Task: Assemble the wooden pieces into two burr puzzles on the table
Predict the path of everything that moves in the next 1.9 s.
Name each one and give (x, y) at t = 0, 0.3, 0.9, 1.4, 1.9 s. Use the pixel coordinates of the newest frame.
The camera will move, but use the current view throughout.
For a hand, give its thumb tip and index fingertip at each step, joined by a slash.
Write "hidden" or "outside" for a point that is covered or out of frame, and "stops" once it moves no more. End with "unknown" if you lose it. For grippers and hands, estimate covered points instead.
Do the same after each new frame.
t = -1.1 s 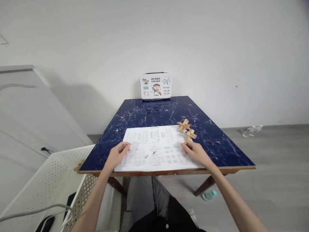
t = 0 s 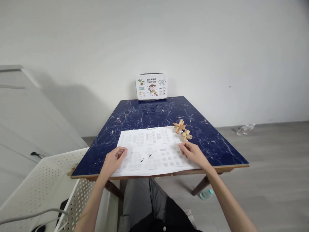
darker wooden burr puzzle: (180, 126) (180, 126) (180, 126) (179, 126) (172, 126)
right hand: (180, 145)/(183, 152) (180, 145)/(184, 152) (180, 145)/(183, 152) (185, 125)/(188, 127) (177, 125)/(178, 129)

